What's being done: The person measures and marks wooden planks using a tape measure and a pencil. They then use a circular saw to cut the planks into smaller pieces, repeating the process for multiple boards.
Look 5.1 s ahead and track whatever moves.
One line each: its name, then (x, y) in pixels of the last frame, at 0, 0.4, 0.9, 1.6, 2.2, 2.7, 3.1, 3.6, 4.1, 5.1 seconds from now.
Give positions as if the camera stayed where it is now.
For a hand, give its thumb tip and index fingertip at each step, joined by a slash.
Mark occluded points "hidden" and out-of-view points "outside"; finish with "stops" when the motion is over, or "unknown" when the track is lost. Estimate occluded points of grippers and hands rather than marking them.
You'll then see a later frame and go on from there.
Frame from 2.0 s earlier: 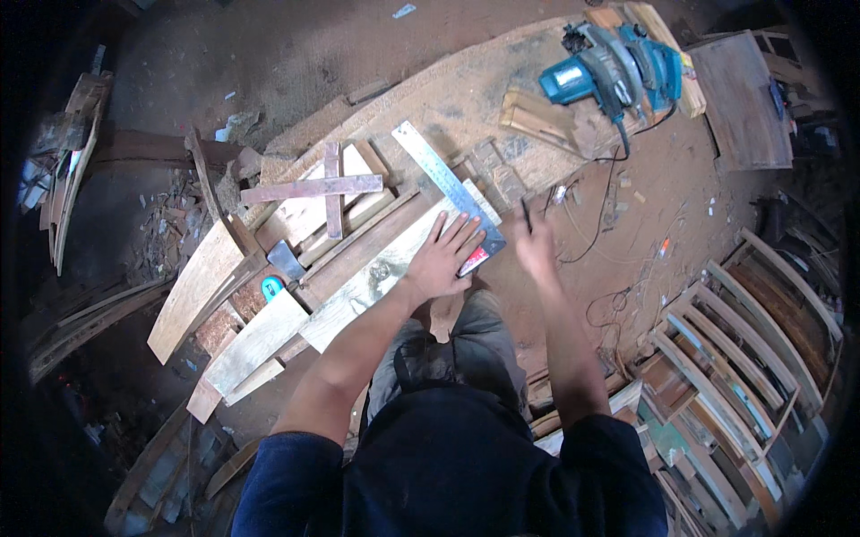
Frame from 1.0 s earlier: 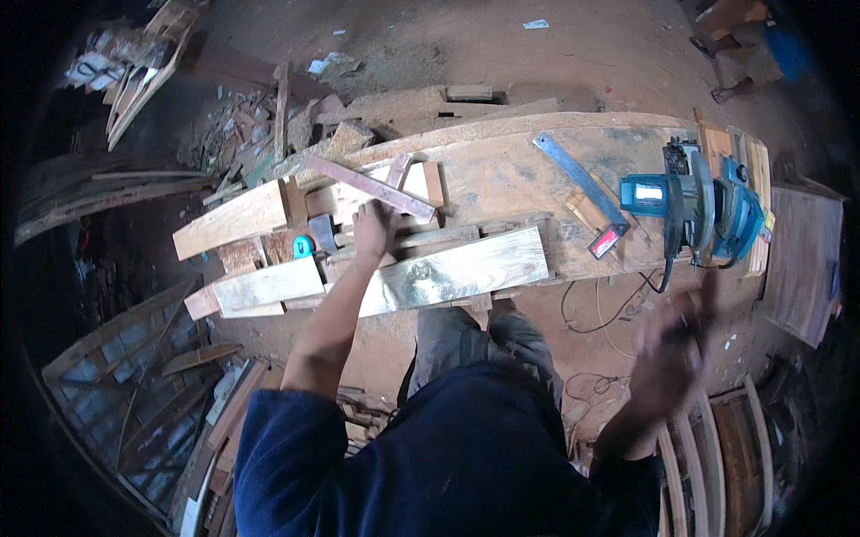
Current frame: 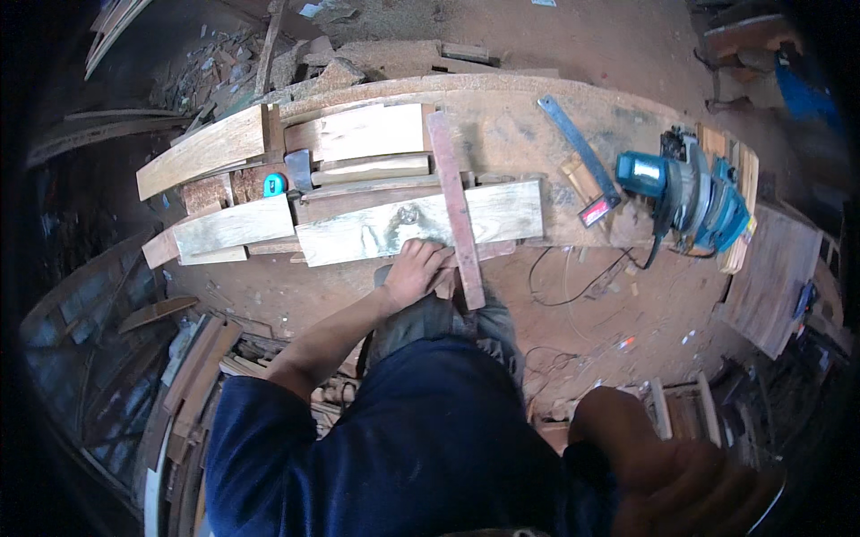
reddish wooden cross-shaped saw guide: (458, 217) (471, 215) (478, 210) stops
teal circular saw: (666, 185) (666, 185) (674, 183) (675, 257) (562, 287) (548, 289) stops
left hand: (451, 274)/(455, 251) (466, 266)/(468, 225) (467, 269)/(466, 209) (467, 267)/(464, 205) (464, 262)/(467, 199) stops

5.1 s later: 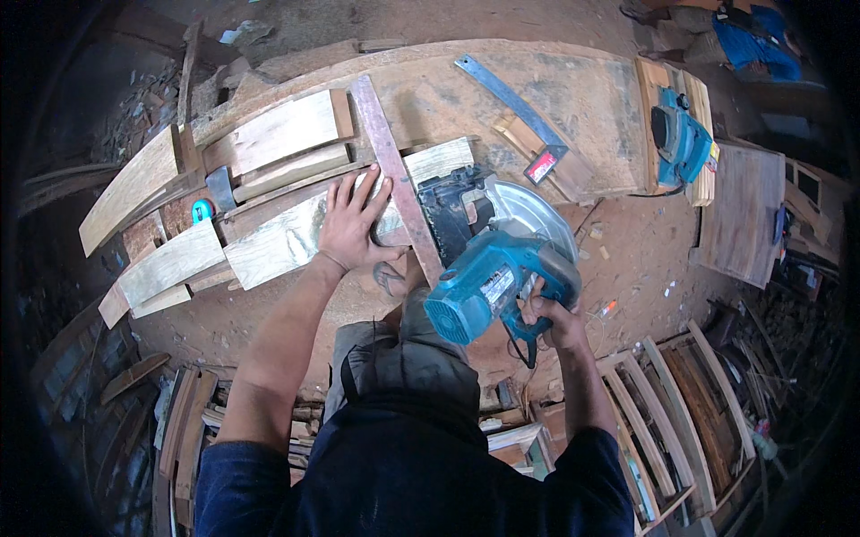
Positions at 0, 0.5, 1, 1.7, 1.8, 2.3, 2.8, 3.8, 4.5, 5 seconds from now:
reddish wooden cross-shaped saw guide: (400, 185) (397, 184) (395, 183) (396, 185) (396, 182) (393, 182) (393, 181) (390, 178) (386, 171) (385, 168)
teal circular saw: (497, 256) (496, 253) (492, 246) (498, 260) (497, 263) (494, 255) (491, 248) (484, 225) (477, 205) (475, 191)
right hand: (533, 304)/(537, 283) (532, 297)/(535, 278) (530, 287)/(533, 272) (531, 303)/(534, 285) (531, 306)/(535, 287) (532, 297)/(533, 281) (530, 289)/(531, 275) (526, 266)/(526, 251) (521, 244)/(520, 229) (517, 230)/(512, 209)

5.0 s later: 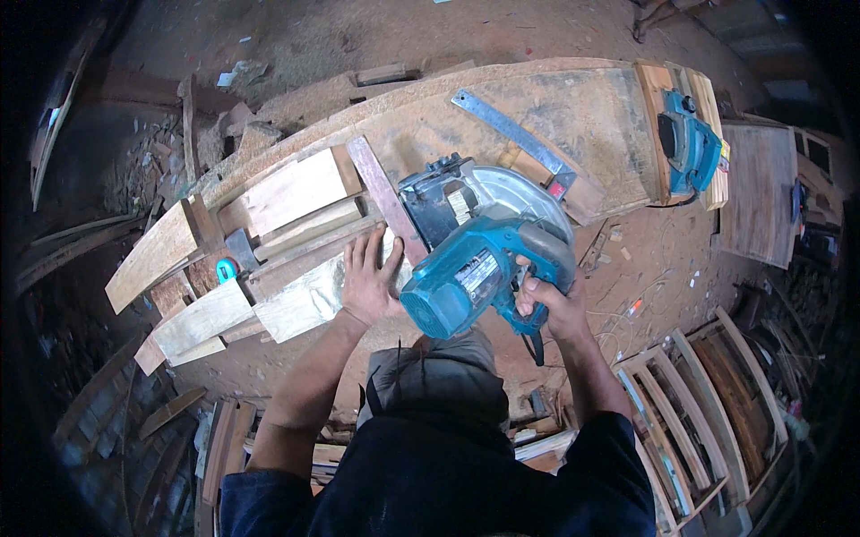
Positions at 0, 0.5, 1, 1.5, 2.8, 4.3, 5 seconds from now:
reddish wooden cross-shaped saw guide: (396, 219) (388, 217) (410, 273) (361, 259) (428, 263) (517, 169) (517, 169)
teal circular saw: (484, 247) (478, 236) (466, 203) (582, 138) (621, 140) stops
pale plank with dark knot: (352, 277) (352, 277) (352, 277) (352, 277) (352, 277) (265, 391) (175, 335)
left hand: (413, 293)/(396, 239) (408, 288)/(396, 241) (418, 304)/(400, 245) (382, 309)/(346, 247) (409, 322)/(406, 276) (213, 382)/(240, 387) (173, 339)/(166, 336)
right hand: (527, 283)/(521, 260) (517, 273)/(512, 253) (476, 232)/(472, 213) (594, 168)/(594, 153) (611, 273)/(607, 261) (390, 272)/(413, 241) (254, 289)/(275, 264)

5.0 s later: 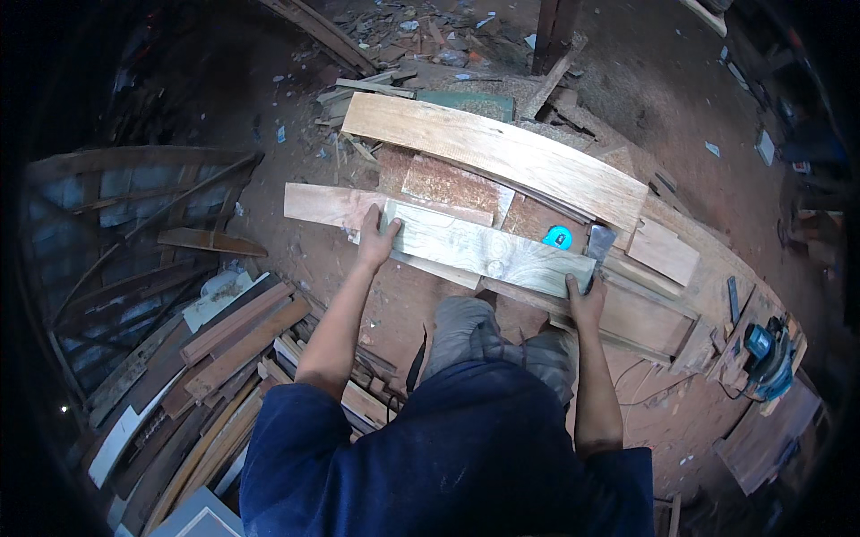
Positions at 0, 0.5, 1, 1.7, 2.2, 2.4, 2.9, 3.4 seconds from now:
pale plank with dark knot: (489, 250) (491, 253) (483, 253) (488, 254) (488, 251) (482, 250) (486, 292) (540, 337)
pale grey-streaked plank: hidden hidden hidden hidden hidden hidden (505, 278) (561, 313)
left hand: (397, 221)/(377, 206) (394, 219)/(383, 211) (387, 216)/(382, 208) (387, 246)/(408, 195) (403, 231)/(381, 186) (394, 212)/(383, 204) (370, 252)/(360, 231) (436, 289)/(423, 273)
right hand: (574, 277)/(596, 272) (564, 277)/(591, 275) (556, 284)/(587, 275) (562, 304)/(577, 253) (562, 291)/(599, 266) (558, 279)/(580, 271) (571, 341)/(605, 329) (629, 369)/(644, 359)

